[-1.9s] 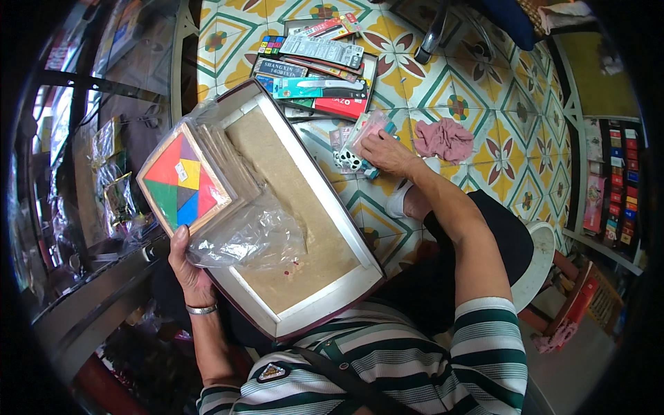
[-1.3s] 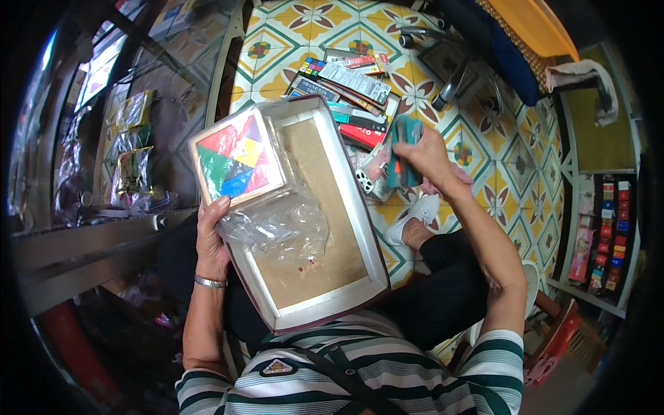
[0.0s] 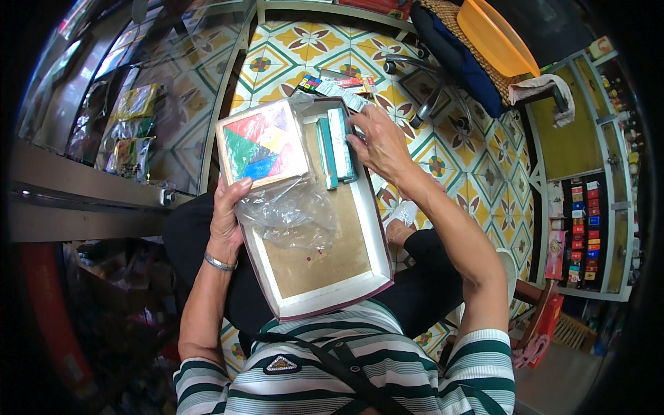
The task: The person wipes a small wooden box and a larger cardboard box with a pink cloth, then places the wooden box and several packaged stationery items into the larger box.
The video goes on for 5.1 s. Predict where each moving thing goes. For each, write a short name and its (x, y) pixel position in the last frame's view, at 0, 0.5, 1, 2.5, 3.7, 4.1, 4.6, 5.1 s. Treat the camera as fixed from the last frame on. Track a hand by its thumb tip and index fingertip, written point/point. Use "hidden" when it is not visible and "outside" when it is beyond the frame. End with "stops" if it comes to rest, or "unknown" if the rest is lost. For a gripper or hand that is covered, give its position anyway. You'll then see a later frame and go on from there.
large maroon cardboard box: (311, 211) (313, 215) (301, 221) (309, 217) (308, 218) (306, 218) (308, 217) (312, 216)
wooden tangram puzzles in plastic bag: (264, 147) (269, 149) (244, 157) (256, 149) (258, 148) (260, 148) stops
teal and white slim case: (340, 143) (344, 141) (319, 145) (331, 142) (335, 143) (336, 145) (337, 145) (339, 127)
teal slim case with orange sticker: (326, 153) (330, 152) (314, 151) (317, 154) (343, 218) (340, 216) (339, 208) (319, 137)
left hand: (247, 183)/(250, 161) (250, 181)/(253, 163) (225, 184)/(232, 178) (236, 180)/(247, 170) (240, 182)/(248, 166) (240, 182)/(249, 166) (239, 182)/(250, 169) (241, 181)/(254, 170)
right hand: (351, 140)/(350, 125) (339, 192)/(341, 177) (326, 194)/(325, 181) (341, 194)/(347, 192) (346, 260)/(356, 247) (345, 250)/(351, 241) (348, 236)/(349, 226) (324, 171)/(328, 157)

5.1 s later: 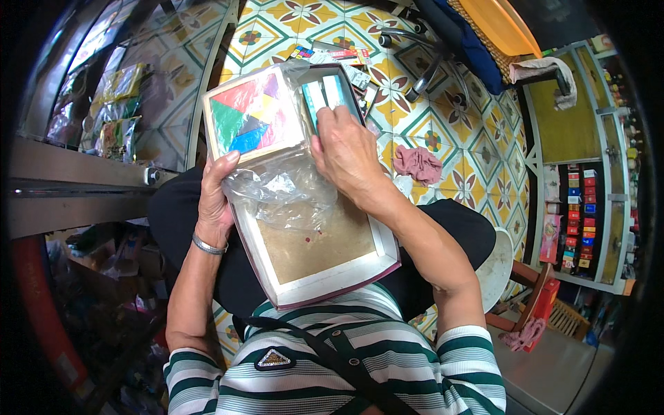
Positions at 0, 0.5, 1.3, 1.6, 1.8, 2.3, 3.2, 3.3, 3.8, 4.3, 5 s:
teal and white slim case: (335, 93) (330, 98) (335, 95) (336, 93) (338, 89) (339, 95) (343, 111) (343, 109) (340, 101) (346, 107) (347, 113)
teal slim case with orange sticker: (313, 104) (308, 107) (311, 105) (315, 107) (309, 102) (312, 119) (315, 119) (316, 118) (320, 129) stops
right hand: (319, 140)/(324, 124) (320, 141)/(320, 131) (329, 160)/(319, 130) (322, 135)/(334, 123) (314, 130)/(321, 117) (320, 135)/(324, 126) (328, 164)/(326, 151) (332, 165)/(328, 151) (354, 140)/(347, 132) (336, 163)/(339, 154) (338, 169)/(340, 165)

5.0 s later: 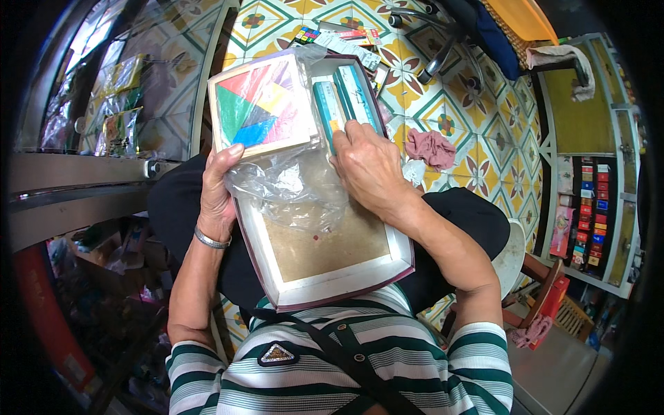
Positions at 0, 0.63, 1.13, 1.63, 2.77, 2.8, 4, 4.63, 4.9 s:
large maroon cardboard box: (316, 185) (318, 180) (327, 177) (347, 180) (361, 189) stops
wooden tangram puzzles in plastic bag: (262, 106) (259, 104) (272, 95) (303, 84) (323, 191) (322, 188) (321, 204) (293, 207) (301, 210)
teal and white slim case: (355, 96) (358, 95) (369, 86) (401, 88) (337, 94) stops
teal slim case with orange sticker: (329, 109) (338, 102) (353, 95) (385, 97) (329, 111) stops
left hand: (233, 146)/(250, 134) (231, 145)/(248, 133) (198, 128)/(249, 114) (225, 105)/(283, 95) (354, 261)/(382, 234) (354, 260)/(382, 233) (360, 207)/(375, 191) (366, 212)/(376, 187) (373, 222)/(380, 183)
right hand: (344, 157)/(346, 153) (366, 132)/(389, 94) (403, 134)/(389, 105) (433, 140)/(417, 113) (424, 231)/(424, 216) (417, 244)/(418, 231) (429, 257)/(436, 243) (398, 233)/(401, 232) (400, 243)/(397, 239)

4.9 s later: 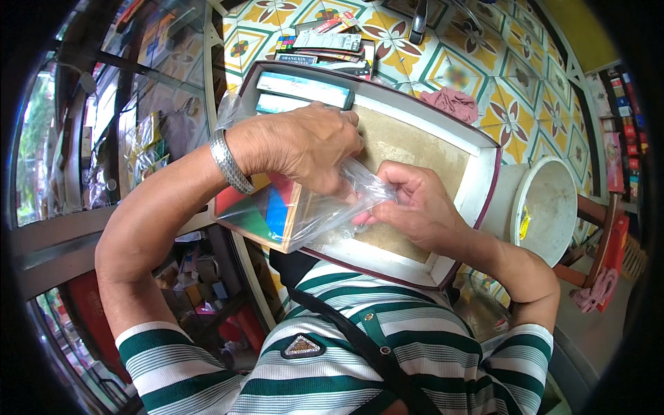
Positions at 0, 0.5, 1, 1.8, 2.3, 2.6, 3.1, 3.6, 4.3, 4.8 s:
large maroon cardboard box: (368, 171) (368, 171) (368, 171) (368, 171) (368, 171) (368, 171) (368, 171) (368, 171) (351, 162) (339, 164)
wooden tangram puzzles in plastic bag: (265, 199) (261, 203) (262, 215) (265, 215) (269, 211) (285, 210) (284, 197) (269, 191) (263, 193) (243, 182)
teal and white slim case: (304, 88) (304, 88) (304, 88) (304, 88) (304, 88) (304, 88) (304, 88) (304, 88) (287, 94) (281, 91)
teal slim case with orange sticker: (288, 105) (288, 105) (288, 105) (288, 105) (288, 105) (288, 105) (288, 105) (288, 105) (281, 117) (277, 111)
left hand: (344, 194)/(349, 155) (328, 187)/(340, 149) (316, 202)/(352, 165) (331, 188)/(341, 158) (342, 187)/(342, 163) (362, 177)/(355, 161) (353, 160)/(357, 151) (205, 165)/(220, 139) (234, 246)/(250, 226) (300, 231)/(290, 208)
right hand: (371, 210)/(370, 206) (367, 196)/(368, 186) (325, 189)/(311, 171) (326, 227)/(333, 207) (320, 212)/(314, 185) (340, 208)/(312, 177) (302, 212)/(305, 197) (300, 203)/(311, 184) (315, 210)/(343, 173) (413, 109)/(426, 119)

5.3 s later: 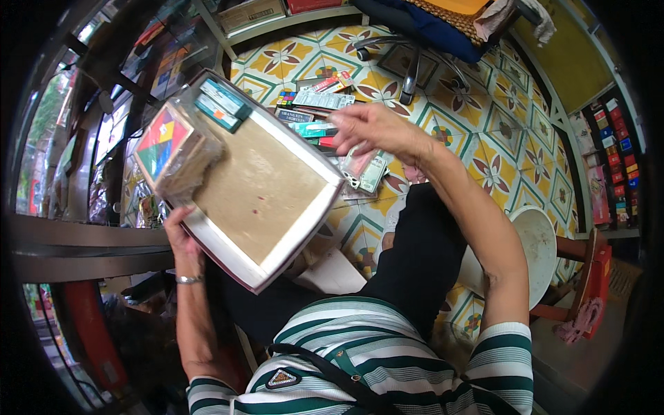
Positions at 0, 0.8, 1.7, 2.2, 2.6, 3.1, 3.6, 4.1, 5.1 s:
large maroon cardboard box: (249, 182) (287, 164) (303, 180) stops
wooden tangram puzzles in plastic bag: (174, 148) (247, 121) (269, 144) stops
teal and white slim case: (225, 99) (290, 106) (304, 121) (305, 123) stops
teal slim case with orange sticker: (217, 112) (276, 109) hidden hidden hidden hidden hidden hidden hidden
pink item in clear packet: (359, 162) (375, 161) (295, 131) (292, 129) (293, 128) (294, 133) stops
left hand: (186, 206)/(184, 208) (246, 162)/(246, 152) (270, 175)/(269, 167) (270, 174)/(268, 167) stops
right hand: (333, 119)/(328, 126) (358, 168)/(381, 158) (291, 138)/(298, 130) (297, 144)/(298, 129) (300, 150)/(295, 136) (312, 152)/(301, 142) (367, 195)/(366, 150) (370, 189)/(364, 147) (388, 163)/(393, 158)

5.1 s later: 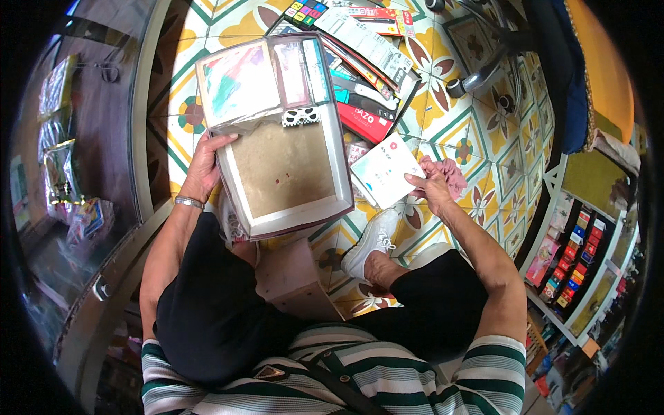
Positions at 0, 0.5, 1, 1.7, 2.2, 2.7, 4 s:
pale green printed booklets: (387, 171) (300, 185) (251, 168) (251, 157) (261, 152) (256, 155) (232, 146)
white plastic packet: hidden (361, 179) (361, 179) (361, 179) (376, 172) (350, 151) (266, 163)
right hand: (406, 175)/(414, 170) (342, 162)/(339, 147) (285, 154)/(319, 131) (303, 153)/(308, 148) (394, 206)/(381, 173) (369, 137)/(365, 121) (290, 194)/(282, 185)

